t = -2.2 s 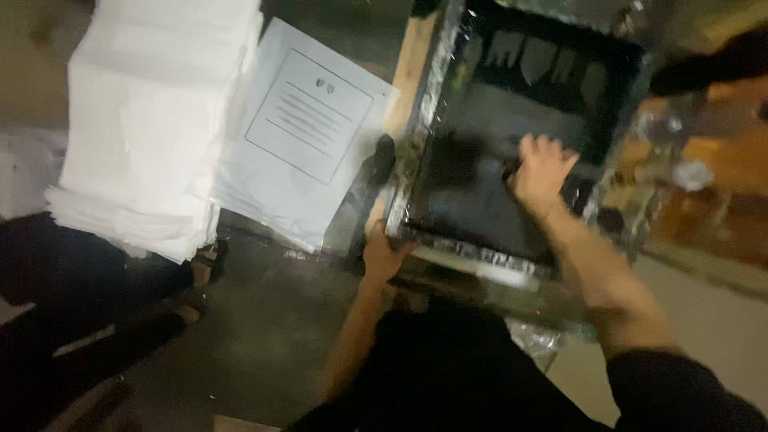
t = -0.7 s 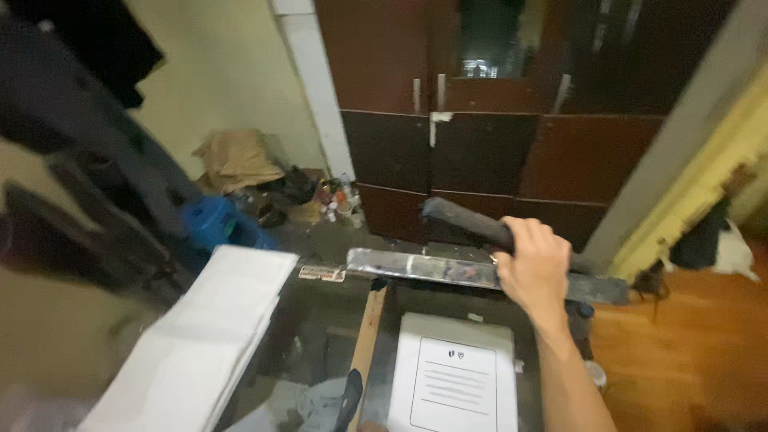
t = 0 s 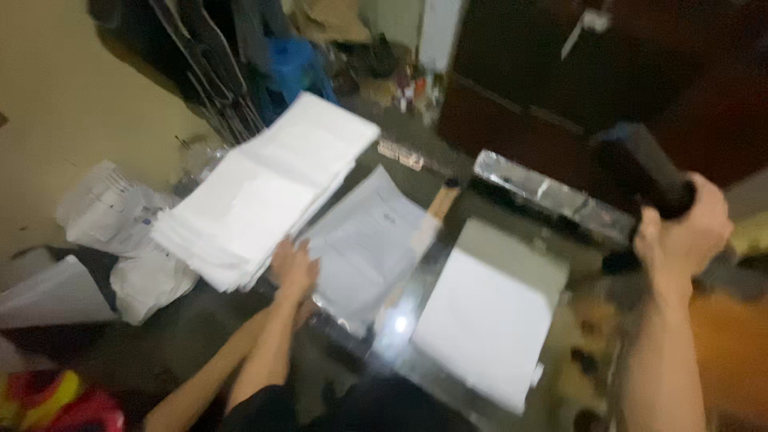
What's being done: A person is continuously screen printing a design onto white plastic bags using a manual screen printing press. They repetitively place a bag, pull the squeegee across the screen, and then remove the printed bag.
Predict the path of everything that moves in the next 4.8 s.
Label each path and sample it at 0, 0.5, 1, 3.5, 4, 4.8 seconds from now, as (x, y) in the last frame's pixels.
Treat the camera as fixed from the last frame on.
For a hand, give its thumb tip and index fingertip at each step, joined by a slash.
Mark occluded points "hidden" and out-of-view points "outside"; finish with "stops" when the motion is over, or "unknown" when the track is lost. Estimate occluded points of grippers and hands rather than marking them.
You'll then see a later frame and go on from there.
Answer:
metal screen printing frame: (588, 214) (510, 254) (517, 255) (594, 173) (516, 257) (515, 248)
black squeegee: (666, 186) (520, 314) (547, 204) hidden (514, 304) (503, 298)
white plastic bag: (362, 246) (383, 215) (383, 215) hidden hidden hidden
white plastic bag: (492, 312) hidden hidden (393, 241) (369, 226) (369, 226)
left hand: (325, 269)/(316, 246) (438, 321)/(422, 296) (443, 318)/(427, 292) (338, 254)/(342, 238) (438, 315)/(413, 305) (435, 303)/(411, 295)
right hand: (651, 218)/(684, 184) (517, 322)/(522, 304) (537, 217)/(543, 201) (640, 148)/(683, 142) (495, 324)/(513, 295) (494, 305)/(501, 287)

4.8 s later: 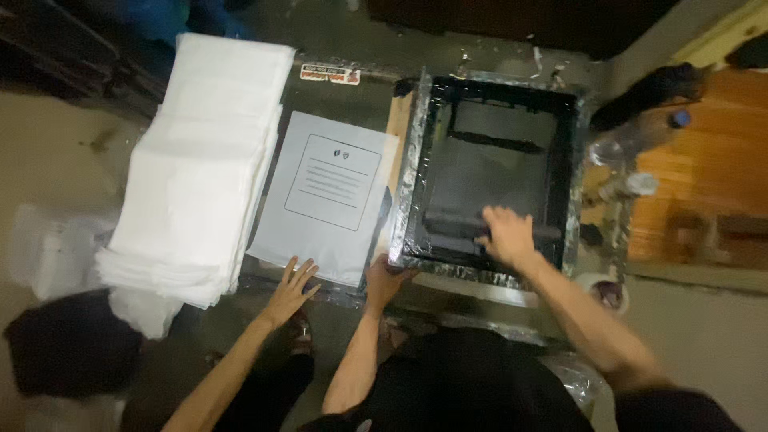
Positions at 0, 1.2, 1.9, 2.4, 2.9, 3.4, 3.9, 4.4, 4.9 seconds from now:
metal screen printing frame: (492, 178) hidden (499, 170) (496, 168) (575, 134) (581, 130) (588, 126) (590, 114) (603, 104)
black squeegee: (492, 230) hidden (493, 253) (499, 205) (613, 103) (625, 93) (637, 82) (650, 70) hidden
white plastic bag: hidden (354, 206) (323, 245) (323, 245) hidden hidden hidden hidden hidden
white plastic bag: hidden (485, 213) (485, 213) (485, 213) (485, 213) (445, 203) (326, 219) stops
left hand: (421, 268)/(395, 262) (308, 251)/(291, 231) (424, 266)/(393, 257) (424, 264)/(398, 261) (444, 248)/(431, 221) (370, 241)/(370, 237) (426, 255)/(403, 245) (434, 269)/(436, 234) (445, 261)/(445, 241)

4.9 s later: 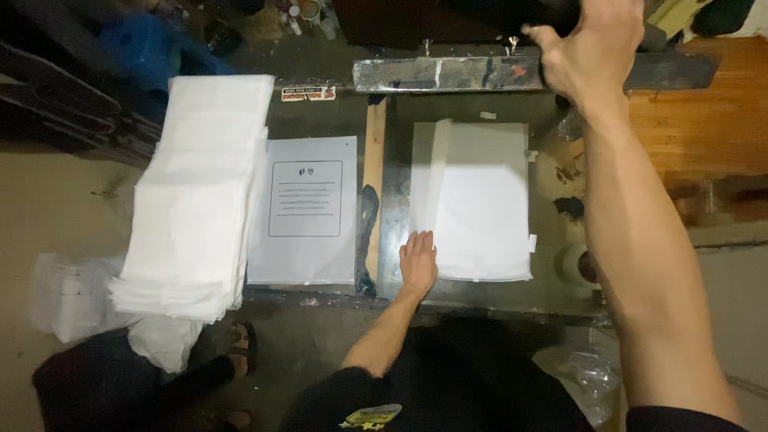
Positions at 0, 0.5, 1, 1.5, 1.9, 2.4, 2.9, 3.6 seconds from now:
metal screen printing frame: (528, 72) (535, 73) (526, 71) (529, 68) (531, 67) (527, 66) (495, 121) (472, 160)
black squeegee: hidden hidden hidden hidden outside hidden hidden (481, 77)
left hand: (435, 251)/(432, 232) (413, 229)/(412, 236) (422, 228)/(398, 225) (419, 219)/(410, 219) (417, 220)/(416, 229) (417, 219)/(415, 229) (423, 215)/(405, 217) (420, 258)/(404, 236)

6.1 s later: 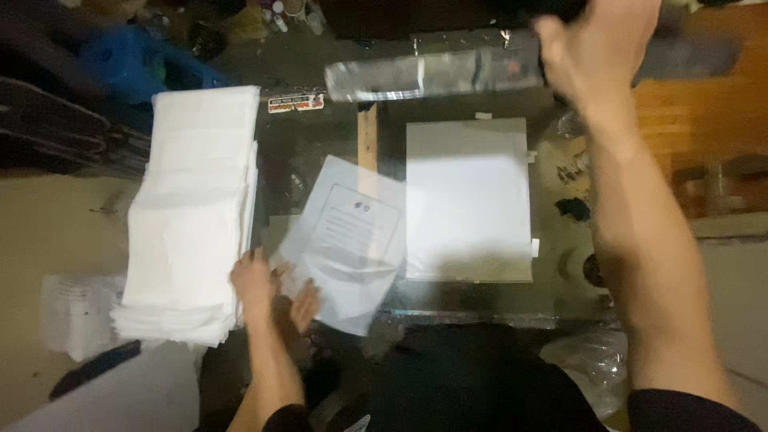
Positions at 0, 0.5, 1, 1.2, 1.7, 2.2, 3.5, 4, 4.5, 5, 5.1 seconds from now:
metal screen printing frame: hidden (458, 185) (459, 161) (461, 164) (463, 150) (496, 139) (465, 169) (467, 154) (457, 174) (460, 157) (457, 159)
black squeegee: hidden (482, 230) (470, 116) (464, 88) hidden hidden (454, 76) (459, 73) (470, 236) (460, 133) (457, 103)
white plastic bag: (342, 246) (120, 381) hidden hidden hidden hidden hidden hidden hidden hidden hidden
left hand: (291, 275)/(273, 256) (410, 284)/(386, 276) (404, 273)/(385, 268) (403, 271)/(386, 268) (394, 255)/(379, 245) (420, 263)/(415, 264) (408, 266)/(389, 248) (383, 249)/(377, 268) (376, 255)/(388, 272) (386, 249)/(388, 266) (385, 251)/(385, 265)

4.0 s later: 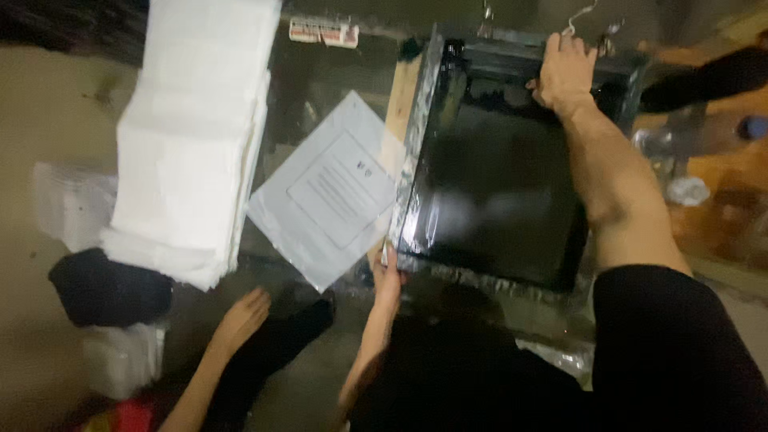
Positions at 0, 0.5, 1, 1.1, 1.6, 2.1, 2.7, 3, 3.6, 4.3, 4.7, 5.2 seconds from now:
metal screen printing frame: (516, 162) (513, 155) (514, 161) (509, 167) (505, 177) (577, 121) (569, 94) (553, 89) (549, 123) (502, 161) stops
black squeegee: (540, 62) (498, 252) (520, 136) (528, 99) (539, 39) stops
white plastic bag: hidden hidden hidden hidden hidden (481, 240) (358, 177) (324, 115) (321, 107) stops
left hand: (394, 248)/(382, 257) (385, 255)/(393, 268) (397, 248)/(394, 258) (395, 250)/(391, 257) (382, 261)/(389, 269) (431, 273)/(404, 271) (313, 242)/(305, 250) (282, 176)/(284, 182) (346, 210)/(325, 205) (389, 352)/(386, 345) (364, 313)/(361, 305) (214, 248)/(197, 245)
right hand: (527, 93)/(552, 42) (489, 282)/(497, 247) (512, 161)/(514, 137) (516, 119)/(522, 96) (519, 124)/(531, 79) (608, 218)/(619, 218) (623, 186)/(637, 199) (627, 171)/(639, 182) (568, 226)/(596, 204) (480, 303)/(454, 290) (472, 308)/(471, 274) (260, 185)/(255, 157)

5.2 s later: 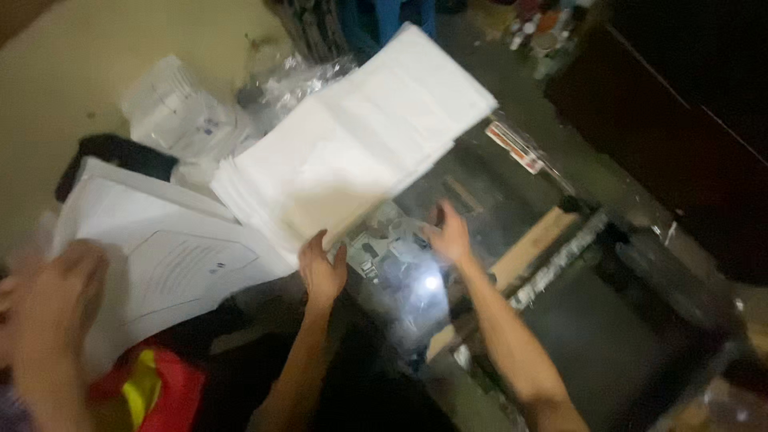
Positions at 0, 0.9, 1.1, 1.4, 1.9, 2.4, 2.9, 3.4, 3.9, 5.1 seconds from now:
bundle of white plastic bags: (306, 186) (308, 171) (306, 169) (280, 178) (351, 238) (406, 247) (401, 275) (403, 278) (375, 304) (401, 276)
white plastic bag: hidden hidden hidden hidden hidden hidden hidden (552, 180) (472, 232) hidden
left hand: (342, 253)/(324, 239) (303, 228)/(273, 216) (308, 226)/(274, 213) (303, 225)/(273, 216) (301, 295)/(291, 278) (358, 277)/(319, 280) (355, 300)/(318, 305) (350, 318)/(330, 314) (340, 317)/(329, 311) (367, 309)/(331, 302)
right hand: (423, 234)/(434, 210) (371, 149)/(393, 138) (383, 147)/(392, 137) (312, 187)/(305, 179) (462, 247)/(476, 221) (463, 235)/(493, 227) (493, 241)/(496, 239) (566, 162)/(560, 140) (568, 203)/(586, 171) (460, 245)/(469, 242)

